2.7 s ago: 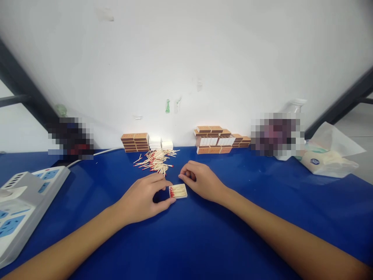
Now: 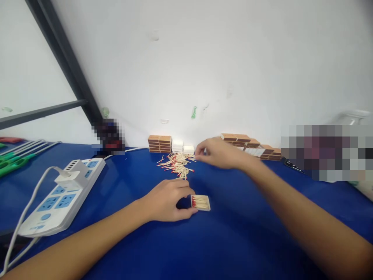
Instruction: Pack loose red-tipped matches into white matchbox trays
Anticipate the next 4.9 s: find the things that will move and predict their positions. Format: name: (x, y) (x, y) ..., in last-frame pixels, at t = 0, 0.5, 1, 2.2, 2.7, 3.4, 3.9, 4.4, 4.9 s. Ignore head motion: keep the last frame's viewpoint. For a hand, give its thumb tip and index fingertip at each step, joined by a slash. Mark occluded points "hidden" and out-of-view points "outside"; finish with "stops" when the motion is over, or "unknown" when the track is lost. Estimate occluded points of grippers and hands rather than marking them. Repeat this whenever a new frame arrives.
white matchbox tray with matches: (200, 203) (199, 197) (198, 193) stops
pinch of red-tipped matches: hidden hidden (199, 166) (197, 184) hidden hidden hidden hidden hidden
pinch of red-tipped matches: hidden hidden hidden hidden hidden (191, 160) (199, 169) (200, 177) (198, 184)
left hand: (196, 211)/(196, 201) (193, 203)/(194, 195) (193, 199)/(192, 191) (193, 195)/(191, 189) stops
right hand: (200, 156)/(200, 159) (193, 169)/(192, 171) (203, 169)/(195, 163) (199, 181)/(201, 184) (200, 168)/(198, 166) (195, 162)/(197, 162) (200, 173)/(206, 175) (203, 178)/(207, 179) (203, 185)/(204, 187)

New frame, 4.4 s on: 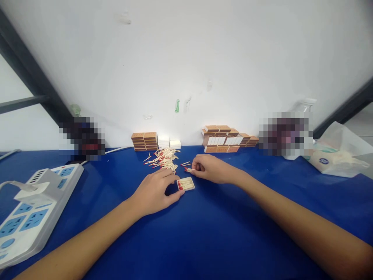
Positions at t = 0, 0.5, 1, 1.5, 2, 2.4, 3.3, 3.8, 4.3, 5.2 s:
pinch of red-tipped matches: (189, 170) (188, 177) (184, 182) hidden hidden hidden hidden hidden hidden hidden
right hand: (191, 171)/(196, 172) (192, 178)/(193, 180) (189, 188)/(190, 189) (190, 186)/(190, 186) (186, 189)/(186, 189) (188, 187)/(187, 187) (194, 180)/(197, 182) (191, 171)/(197, 173) (192, 176)/(197, 178) (188, 180)/(191, 183)

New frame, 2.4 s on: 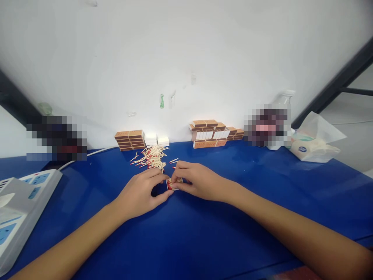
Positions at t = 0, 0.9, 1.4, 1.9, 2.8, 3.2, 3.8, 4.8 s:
pair of red-tipped matches: (174, 160) (174, 160) (174, 160) (174, 160) (174, 160) (174, 161) (175, 170) (174, 180)
right hand: (174, 185)/(174, 185) (181, 178)/(183, 179) (179, 169)/(185, 170) (179, 173)/(183, 175) (175, 178)/(177, 181) (179, 161)/(178, 158) (178, 168)/(180, 171) (179, 179)/(181, 181)

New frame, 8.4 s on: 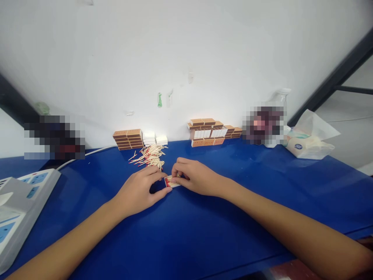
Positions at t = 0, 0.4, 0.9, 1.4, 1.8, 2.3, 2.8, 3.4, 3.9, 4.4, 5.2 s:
white matchbox tray with matches: (172, 182) (172, 182) (174, 182) (174, 182) (182, 198) (179, 194) (177, 190) (173, 184) (174, 185) (174, 185) (163, 163)
brown matchbox sleeve: (229, 127) (229, 127) (229, 127) (229, 127) (229, 127) (229, 127) (229, 127) (229, 127) (229, 127) (229, 129) (177, 155)
left hand: (169, 187)/(170, 179) (169, 187)/(170, 179) (170, 188)/(169, 180) (169, 188)/(169, 180) (176, 207)/(176, 195) (174, 202)/(173, 191) (173, 198)/(172, 188) (169, 191)/(167, 183) (169, 191)/(169, 183) (170, 191)/(170, 183) (162, 172)/(158, 162)
right hand: (174, 180)/(176, 180) (174, 179)/(177, 180) (175, 174)/(180, 176) (173, 174)/(177, 177) (167, 166)/(166, 165) (165, 168)/(163, 168) (167, 165)/(168, 168) (180, 178)/(180, 181) (188, 159)/(189, 162) (230, 128)/(232, 131) (179, 152)/(185, 158)

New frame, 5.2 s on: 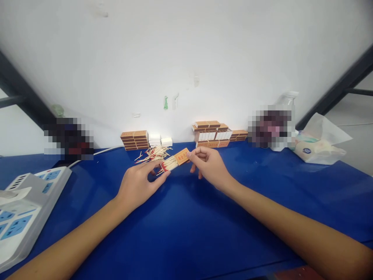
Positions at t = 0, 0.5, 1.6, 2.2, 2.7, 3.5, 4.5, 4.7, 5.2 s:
brown matchbox sleeve: (182, 156) (182, 157) (174, 179) (123, 129) (125, 134) stops
empty white matchbox tray: (167, 140) (167, 140) (167, 140) (167, 140) (167, 140) (167, 140) (167, 186) (170, 191) (170, 189)
left hand: (167, 172)/(164, 162) (167, 172)/(164, 161) (178, 192)/(174, 170) (123, 134)/(117, 132) (123, 134)/(118, 133) (135, 145)/(131, 144) (165, 194)/(162, 182) (165, 199)/(165, 190) (164, 198)/(164, 189)
right hand: (184, 153)/(190, 159) (184, 155)/(185, 151) (172, 175)/(164, 169) (181, 163)/(176, 162) (180, 165)/(177, 170) (179, 155)/(178, 157) (170, 180)/(170, 181) (168, 169)/(167, 162) (170, 168)/(173, 168)

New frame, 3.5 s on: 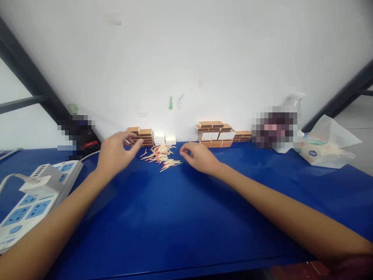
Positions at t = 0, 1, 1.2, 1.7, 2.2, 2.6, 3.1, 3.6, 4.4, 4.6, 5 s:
empty white matchbox tray: (170, 137) (167, 180) (169, 185) (169, 183) stops
bunch of red-tipped matches: (171, 163) (171, 163) (169, 164) (172, 166) (178, 166) (176, 167) (177, 167) (176, 167) (178, 169) stops
left hand: (141, 142)/(137, 141) (168, 188)/(165, 178) (168, 193)/(167, 185) (166, 192)/(166, 184) (167, 191)/(168, 181) stops
right hand: (181, 153)/(181, 155) (172, 176)/(173, 177) (171, 166)/(170, 159) (173, 165)/(176, 165) (178, 168)/(181, 166) (175, 167)/(178, 167) (176, 167)/(179, 167) (176, 167)/(178, 167) (177, 169)/(180, 168) stops

